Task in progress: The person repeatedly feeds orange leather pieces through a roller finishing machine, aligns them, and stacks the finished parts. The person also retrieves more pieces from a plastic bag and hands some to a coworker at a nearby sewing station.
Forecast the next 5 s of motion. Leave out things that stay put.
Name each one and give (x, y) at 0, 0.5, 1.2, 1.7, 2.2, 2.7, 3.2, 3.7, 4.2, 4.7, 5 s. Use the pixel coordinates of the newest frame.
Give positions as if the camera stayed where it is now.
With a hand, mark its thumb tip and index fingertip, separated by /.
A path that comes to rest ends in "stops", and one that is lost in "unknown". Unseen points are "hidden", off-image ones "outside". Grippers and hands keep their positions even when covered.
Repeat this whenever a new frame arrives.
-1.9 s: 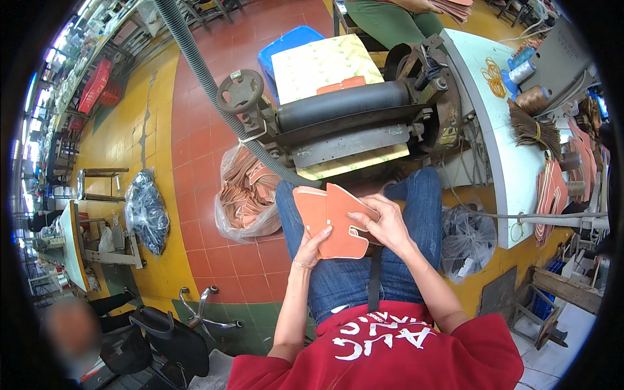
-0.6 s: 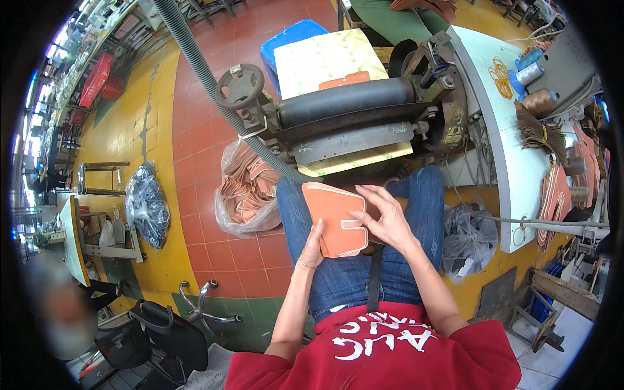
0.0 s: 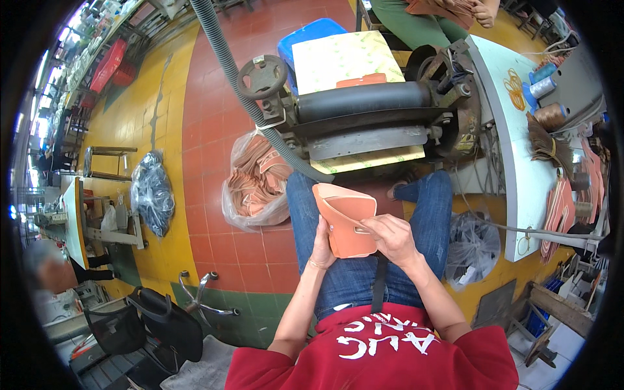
stack of orange leather pieces: (348, 214) (345, 217) (321, 222) (325, 222) (343, 222) (346, 218) (352, 217) (351, 218) (353, 214) (323, 210) (314, 219)
orange leather piece: (346, 227) (375, 256) (377, 149) (374, 134) (375, 135) hidden hidden hidden hidden hidden hidden
orange leather piece: hidden hidden hidden hidden hidden (354, 216) (357, 219) (352, 227) (344, 260) (384, 204) (379, 147)
left hand: (314, 217)/(336, 204) (323, 212)/(346, 210) (296, 217)/(320, 206) (300, 216)/(324, 205) (316, 215)/(337, 207) (318, 210)/(339, 202) (329, 211)/(348, 207) (329, 213)/(349, 212) (329, 210)/(358, 210) (311, 212)/(321, 201) (301, 218)/(308, 206)
right hand: (370, 228)/(368, 221) (403, 238)/(396, 225) (397, 155)/(395, 156) (394, 145)/(387, 146) (412, 158)/(399, 169) (375, 200)/(377, 186) (366, 225)/(380, 202) (366, 228)/(374, 218) (359, 261)/(357, 258) (388, 186)/(386, 183) (393, 156)/(392, 156)

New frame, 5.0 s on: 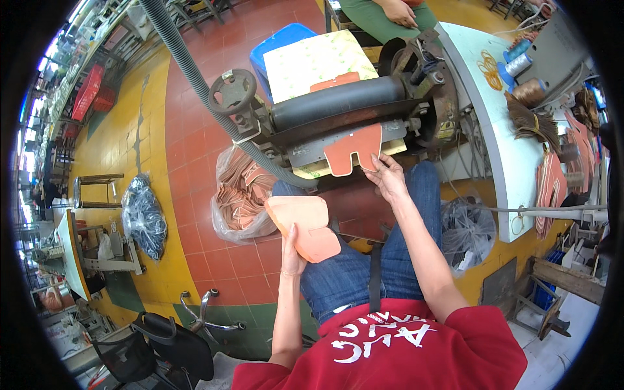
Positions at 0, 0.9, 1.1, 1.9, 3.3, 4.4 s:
stack of orange leather pieces: (303, 225) (319, 230) (321, 224) (343, 240) (316, 226) (305, 236)
orange leather piece: (353, 148) (315, 74) stops
orange leather piece: hidden hidden hidden (343, 241) (305, 244) (361, 126)
left hand: (290, 226)/(295, 214) (307, 230)/(316, 219) (308, 224)/(319, 215) (288, 218)/(336, 203) (283, 225)/(320, 200) (274, 228)/(317, 206)
right hand: (374, 153)/(374, 153) (398, 148)/(365, 162) (364, 220)/(370, 198) (368, 228)/(364, 203) (356, 267)/(344, 262) (377, 148)/(390, 140)

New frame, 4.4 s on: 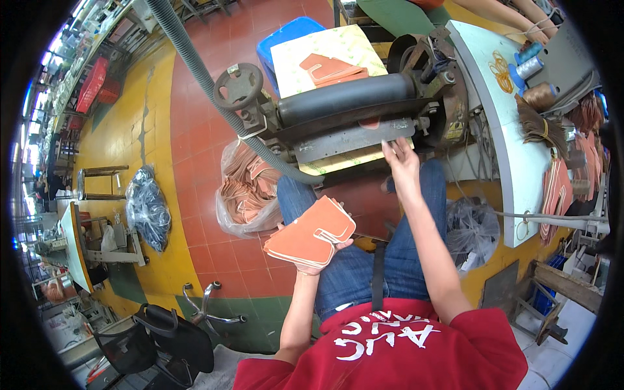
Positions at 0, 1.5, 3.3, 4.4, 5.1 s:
stack of orange leather pieces: (310, 233) hidden (306, 226) (320, 232) (338, 220)
orange leather piece: (310, 233) (344, 238) hidden hidden hidden
orange leather piece: hidden hidden hidden (320, 233) (340, 221)
right hand: (384, 146)/(398, 138) (373, 210)/(375, 205) (365, 246)/(365, 240) (361, 214)/(367, 188) (350, 257)/(343, 240)

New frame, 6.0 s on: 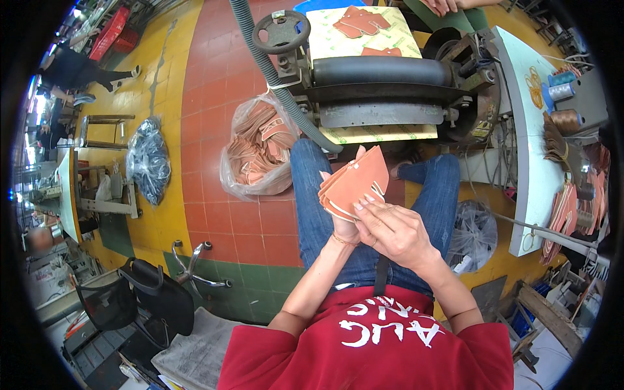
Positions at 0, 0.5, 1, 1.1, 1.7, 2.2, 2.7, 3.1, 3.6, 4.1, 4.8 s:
stack of orange leather pieces: (355, 184) (346, 196) (356, 183) (342, 184) (344, 189) (332, 197) (351, 194) (350, 198) (313, 185) (311, 191) (348, 194)
orange leather piece: (357, 186) (390, 183) (391, 212) (399, 195) (359, 216) (387, 121) hidden hidden hidden hidden hidden
orange leather piece: hidden hidden hidden hidden hidden (333, 197) (353, 195) (354, 201) (373, 164) (388, 104) hidden
orange leather piece: hidden hidden hidden hidden hidden hidden hidden hidden (313, 185) (311, 191) (349, 197)
left hand: (323, 174)/(361, 151) (321, 179)/(355, 162) (353, 186)/(357, 174) (351, 188)/(358, 176) (349, 208)/(364, 184) (320, 197)/(330, 182) (327, 190)/(353, 173) (315, 191)/(349, 176) (281, 186)/(306, 167) (277, 199)/(299, 176) (309, 191)/(347, 173)
right hand: (364, 225)/(359, 203) (405, 187)/(399, 171) (436, 215)/(443, 199) (411, 230)/(415, 217) (387, 200)/(391, 185) (414, 119)/(413, 119) (385, 193)/(394, 172) (388, 202)/(396, 196) (402, 174)/(401, 163) (422, 115)/(434, 110) (386, 190)/(397, 176)

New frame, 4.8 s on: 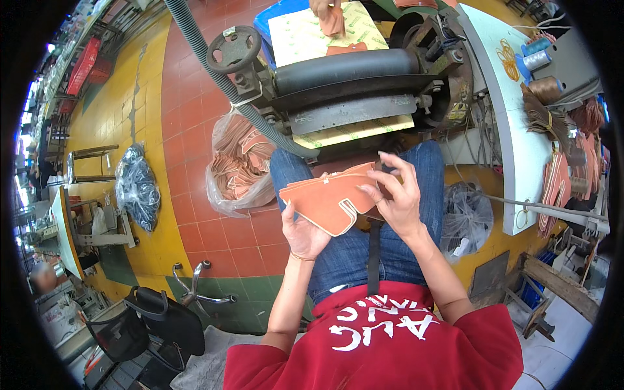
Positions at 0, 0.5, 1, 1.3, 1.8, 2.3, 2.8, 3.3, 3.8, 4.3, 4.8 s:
stack of orange leather pieces: (327, 199) (335, 199) (339, 201) (342, 198) (341, 174) (289, 190) (327, 189) (331, 181) (283, 188) (324, 187) (333, 196)
orange leather piece: (328, 202) (337, 202) (340, 206) (343, 205) (332, 201) (361, 114) hidden hidden hidden hidden hidden
orange leather piece: hidden hidden hidden hidden hidden (289, 190) (328, 192) (331, 199) (364, 124) hidden hidden
orange leather piece: hidden hidden hidden hidden hidden hidden hidden hidden (283, 188) (324, 188) (335, 198)
left hand: (287, 202)/(323, 177) (285, 193)/(332, 173) (289, 197)/(329, 175) (289, 199)/(329, 177) (277, 193)/(311, 169) (246, 201)/(272, 177) (276, 190)/(317, 168) (276, 195)/(315, 170) (238, 204)/(265, 176) (267, 194)/(311, 170) (271, 204)/(324, 176)
right hand: (364, 189)/(373, 173) (380, 180)/(383, 174) (383, 189)/(385, 182) (384, 190)/(385, 180) (361, 210)/(364, 189) (382, 105)/(380, 104) (365, 176)/(373, 157) (355, 205)/(362, 189) (383, 122)/(380, 121) (379, 166)/(383, 150) (364, 192)/(378, 159)

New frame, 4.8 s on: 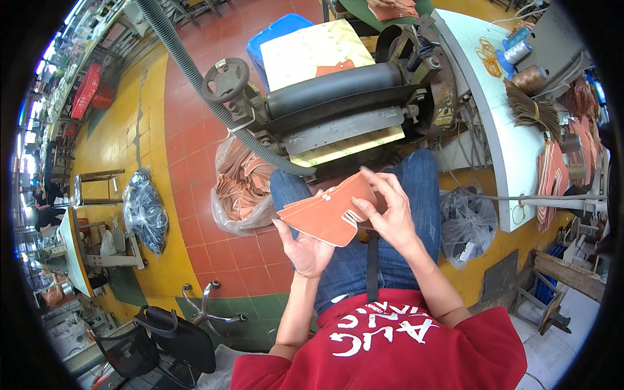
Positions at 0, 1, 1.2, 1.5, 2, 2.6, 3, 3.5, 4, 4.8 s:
stack of orange leather pieces: (327, 210) (324, 199) (299, 198) (281, 195) (332, 196) (338, 182) (280, 188) (302, 194) (309, 198) (322, 197)
orange leather piece: (329, 212) (325, 211) (359, 163) (360, 126) hidden hidden hidden hidden hidden hidden
orange leather piece: hidden hidden (299, 198) (281, 195) (333, 198) (325, 206) (353, 147) (346, 155) (352, 144) hidden
left hand: (270, 220)/(318, 192) (268, 217)/(312, 189) (252, 213)/(287, 185) (235, 215)/(266, 185) (274, 200)/(323, 178) (271, 206)/(314, 179) (232, 218)/(264, 181) (248, 215)/(288, 184) (253, 215)/(295, 184) (265, 211)/(311, 184)
right hand: (356, 203)/(366, 172) (361, 205)/(362, 189) (384, 165)/(381, 158) (381, 123)/(380, 117) (369, 186)/(377, 159) (361, 213)/(365, 197) (374, 147)/(370, 145) (375, 143)/(377, 135) (373, 124)/(374, 119) (374, 168)/(375, 155)

